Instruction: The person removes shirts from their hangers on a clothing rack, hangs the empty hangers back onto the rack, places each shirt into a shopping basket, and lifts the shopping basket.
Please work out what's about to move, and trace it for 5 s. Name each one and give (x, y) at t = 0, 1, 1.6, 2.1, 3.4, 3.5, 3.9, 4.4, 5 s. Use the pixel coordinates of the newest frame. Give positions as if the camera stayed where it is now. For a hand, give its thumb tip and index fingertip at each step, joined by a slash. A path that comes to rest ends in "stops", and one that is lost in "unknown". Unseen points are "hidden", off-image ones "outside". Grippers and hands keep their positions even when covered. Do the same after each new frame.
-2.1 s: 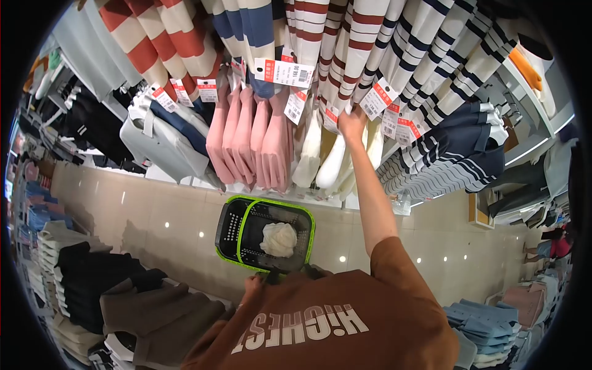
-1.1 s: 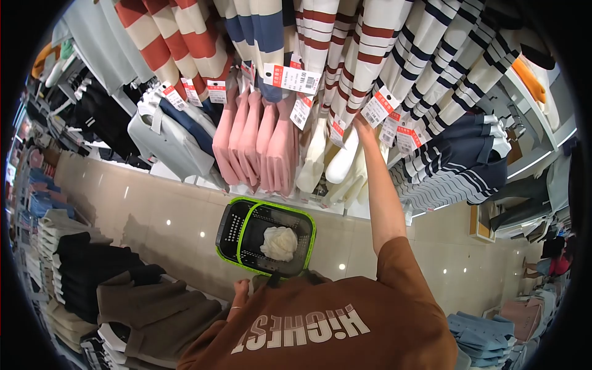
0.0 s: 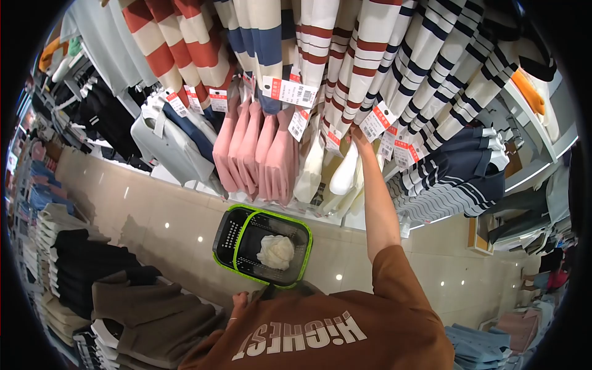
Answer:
pink polo shirt: (265, 153) (265, 153) (254, 156) (252, 151) (259, 193) (260, 197) (249, 214) (230, 218) (235, 228)
white plastic hanger: hidden hidden hidden hidden (276, 146) (277, 153) (267, 175) (262, 176) (243, 178)
left hand: (247, 292)/(246, 294) (232, 274)/(233, 275) (210, 248)/(212, 250) (216, 180)/(220, 177) (255, 149)/(254, 124) (257, 159)/(262, 134) (252, 181)/(258, 164) (223, 179)/(222, 164) (233, 216)/(240, 214)
right hand: (348, 126)/(348, 130) (294, 198)/(296, 195) (240, 135)/(255, 130) (247, 134)/(260, 132) (283, 216)/(293, 201) (285, 225)/(293, 207) (259, 202)/(282, 188) (249, 191)/(276, 186) (231, 193)/(262, 190)

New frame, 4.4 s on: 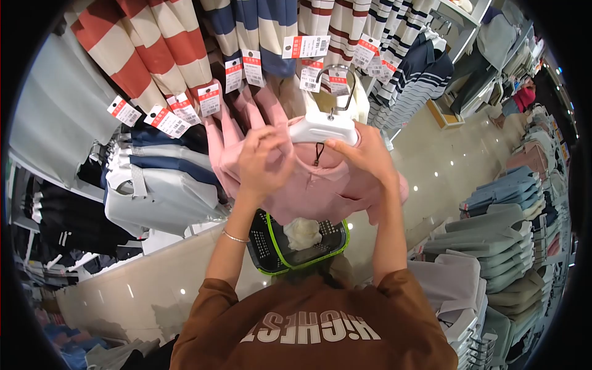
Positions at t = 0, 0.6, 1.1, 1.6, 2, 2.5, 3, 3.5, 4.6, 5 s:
pink polo shirt: (316, 188) (321, 196) (330, 193) (322, 203) (323, 209) (311, 209) (312, 208) (325, 207) (300, 220) (291, 229)
white plastic hanger: (326, 127) (311, 138) (320, 149) (313, 154) (316, 159) (300, 164) (297, 160) (320, 161) (295, 180) (282, 191)
left hand: (291, 152)/(287, 136) (310, 188)/(312, 184) (318, 185)/(324, 182) (311, 177)/(314, 179) (310, 203)/(322, 189) (296, 208)/(308, 198) (300, 201)/(304, 192) (317, 197)/(313, 190) (295, 207)/(289, 201) (290, 220)/(279, 221)
right hand: (328, 144)/(338, 131) (315, 155)/(331, 140) (328, 168)/(338, 151) (322, 188)/(330, 154) (331, 183)/(330, 161) (319, 186)/(316, 166) (316, 184)/(312, 162) (335, 187)/(332, 165) (304, 207)/(306, 183) (295, 214)/(293, 198)

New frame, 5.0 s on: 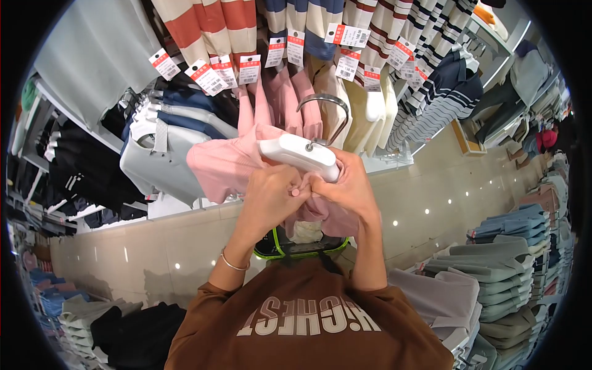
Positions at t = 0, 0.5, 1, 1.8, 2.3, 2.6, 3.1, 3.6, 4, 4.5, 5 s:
pink polo shirt: (305, 199) (297, 191) (295, 182) (288, 177) (287, 167) (295, 164) (303, 158) (320, 159) (326, 161) (297, 161) (302, 155)
white plastic hanger: (305, 154) (328, 142) (329, 141) (314, 144) (322, 132) (329, 132) (347, 132) (354, 140) (362, 143) (341, 133) (353, 103)
left hand: (307, 185)/(296, 183) (288, 189)/(285, 173) (262, 199)/(258, 184) (289, 185)/(291, 193) (293, 181)/(295, 192) (296, 178)/(299, 186) (315, 185)/(317, 183) (341, 174)/(342, 169) (344, 178)/(345, 172) (324, 184)/(327, 174) (295, 174)/(295, 168)
right hand: (313, 179)/(313, 165) (330, 168)/(330, 149) (328, 166)/(328, 147) (316, 166)/(317, 149) (321, 153)/(324, 141) (328, 151)/(334, 142) (346, 149)/(350, 140) (359, 162)/(360, 148) (368, 165)/(367, 151) (347, 154)/(348, 141) (354, 130)/(355, 113)

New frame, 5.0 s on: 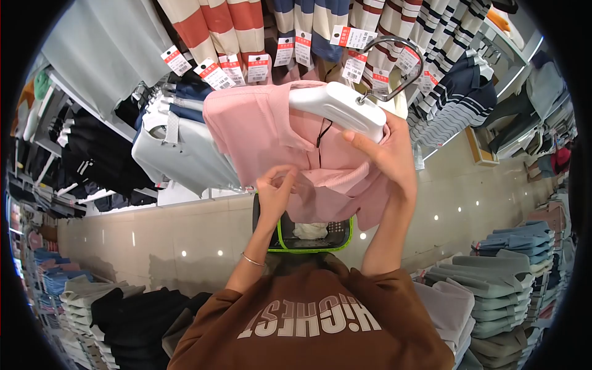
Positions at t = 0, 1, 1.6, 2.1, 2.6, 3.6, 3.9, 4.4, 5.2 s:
pink polo shirt: (301, 155) (327, 161) (330, 157) (336, 160) (340, 170) (328, 192) (341, 193) (351, 199) (349, 192)
white plastic hanger: (350, 107) (371, 109) (384, 106) (394, 110) (402, 122) (358, 150) (379, 156) (401, 170) (387, 141)
left hand: (295, 173)/(296, 167) (310, 201)/(317, 193) (312, 193)/(315, 183) (316, 190)/(315, 183) (314, 191)/(315, 184) (297, 167)/(269, 134) (272, 170)/(265, 149) (277, 191)/(282, 172) (304, 190)/(301, 175)
right hand: (348, 135)/(352, 117) (376, 136)/(374, 117) (385, 133)/(385, 112) (393, 137)/(394, 114) (399, 150)/(400, 127) (367, 171)/(366, 154) (385, 178)/(384, 160) (413, 188)/(416, 168) (400, 171)/(399, 143)

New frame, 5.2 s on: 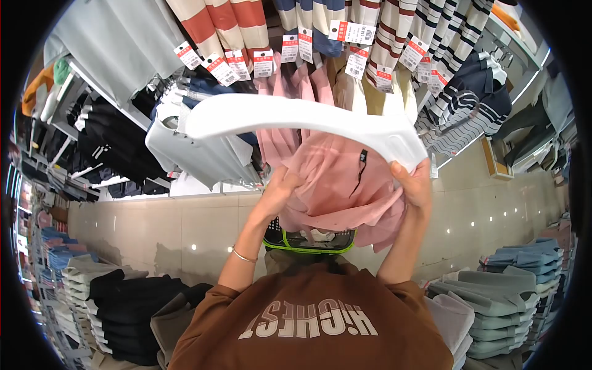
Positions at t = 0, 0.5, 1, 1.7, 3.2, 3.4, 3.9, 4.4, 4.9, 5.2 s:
pink polo shirt: (340, 185) (338, 208) (331, 223) (330, 199) (308, 198) (307, 195) (309, 208) (316, 214) stops
white plastic hanger: (379, 132) (346, 158) (316, 178) (264, 159) (283, 151) (276, 148) (291, 155) (305, 171) stops
left hand: (298, 182)/(298, 168) (323, 208)/(315, 163) (320, 192)/(322, 173) (262, 171)/(263, 150) (283, 164)/(291, 146) (280, 159)/(287, 143) (285, 167)/(296, 151) (298, 182)/(307, 165) stops
right hand: (391, 163)/(394, 136) (353, 187)/(351, 156) (326, 202)/(323, 175) (364, 211)/(362, 179) (312, 203)/(300, 174) (309, 203)/(292, 175) (315, 199)/(303, 179) (316, 207)/(309, 195) stops

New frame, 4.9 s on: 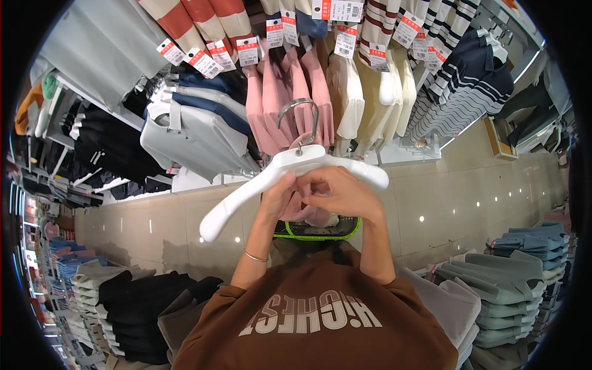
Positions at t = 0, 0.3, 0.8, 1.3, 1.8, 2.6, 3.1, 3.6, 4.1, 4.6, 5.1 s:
white plastic hanger: (300, 161) (297, 161) (302, 169) (277, 160) (326, 153) (303, 106) (278, 85) (270, 82) (281, 85) stops
left hand: (288, 172)/(300, 155) (288, 173)/(300, 156) (294, 174)/(299, 155) (252, 161)/(282, 149) (304, 141)/(334, 154) (286, 112)/(306, 120) (239, 233)/(245, 238) (231, 235)/(238, 239) (233, 233)/(237, 236) (240, 237)/(244, 239) (264, 261)/(267, 264)
right hand: (309, 199)/(304, 188) (309, 201)/(302, 188) (313, 206)/(308, 194) (331, 217)/(327, 183) (334, 236)/(339, 222) (297, 176)/(302, 168) (265, 106)/(270, 101) (254, 81)/(258, 80) (276, 120)/(279, 122) (333, 238)/(333, 238) (348, 226)/(361, 222)

